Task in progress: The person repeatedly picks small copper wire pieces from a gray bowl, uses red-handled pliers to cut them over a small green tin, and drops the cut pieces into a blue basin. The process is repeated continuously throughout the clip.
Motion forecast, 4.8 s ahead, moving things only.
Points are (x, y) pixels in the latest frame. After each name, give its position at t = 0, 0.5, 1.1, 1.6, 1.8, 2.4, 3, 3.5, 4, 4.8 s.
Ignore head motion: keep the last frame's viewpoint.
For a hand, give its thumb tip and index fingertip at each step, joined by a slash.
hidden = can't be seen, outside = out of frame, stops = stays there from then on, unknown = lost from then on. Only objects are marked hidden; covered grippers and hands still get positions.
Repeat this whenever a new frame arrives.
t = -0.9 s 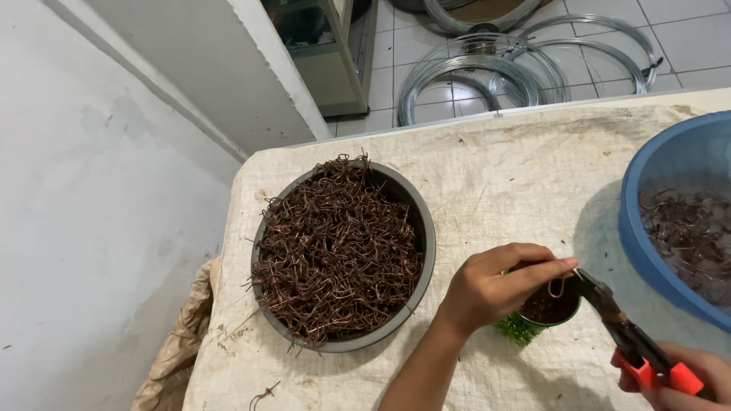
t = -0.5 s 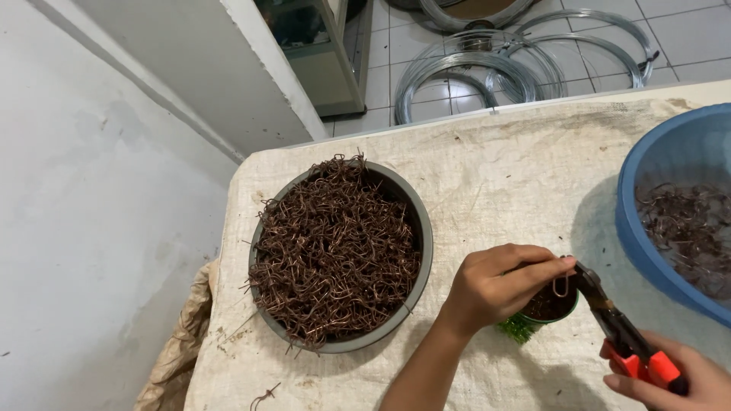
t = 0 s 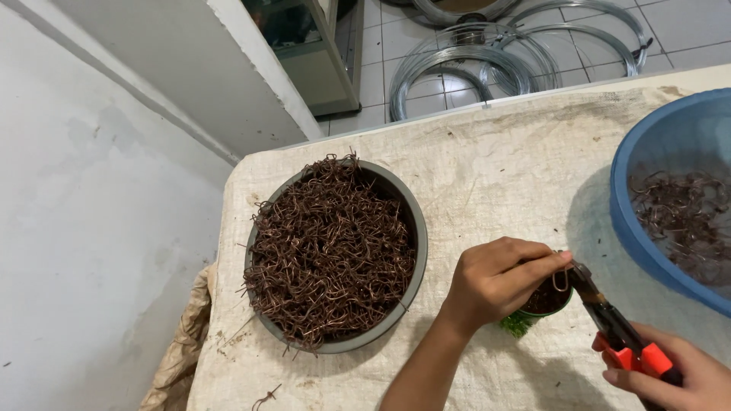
red-handled pliers: (618, 330) (616, 328) (602, 327) (610, 319) (628, 312) (594, 297) (604, 296) (608, 297) stops
left hand: (556, 266)/(565, 254) (562, 269)/(571, 258) (562, 273)/(572, 263) (540, 265)/(554, 253) (546, 266)/(563, 253) (656, 207)/(685, 198) (516, 218)/(518, 200) (404, 243)/(373, 223) (406, 257)/(389, 243) (399, 271)/(390, 248)
right hand: (599, 368)/(592, 352) (593, 365)/(592, 352) (577, 336)/(592, 356) (588, 341)/(593, 346) (606, 330)/(601, 337) (588, 317)/(575, 321) (595, 318)/(582, 324) (600, 313)/(590, 322) stops

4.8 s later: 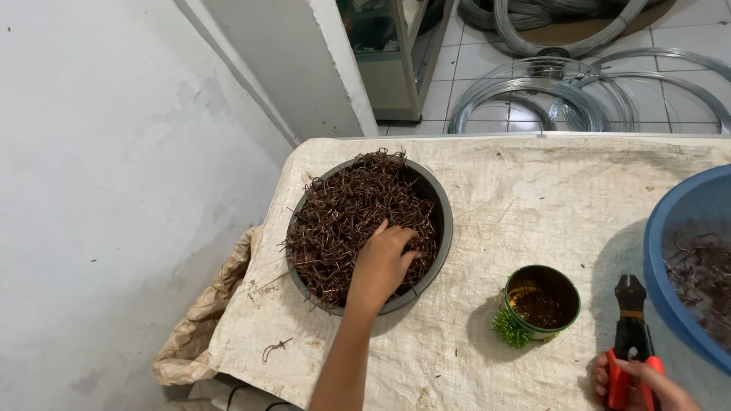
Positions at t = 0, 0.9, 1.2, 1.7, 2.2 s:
small bent copper wire piece: hidden hidden (447, 243) (517, 267) (542, 275)
left hand: (421, 256)/(418, 235) (405, 244)/(414, 231) (427, 251)/(439, 243) (501, 269)/(507, 263) (526, 269)/(536, 262)

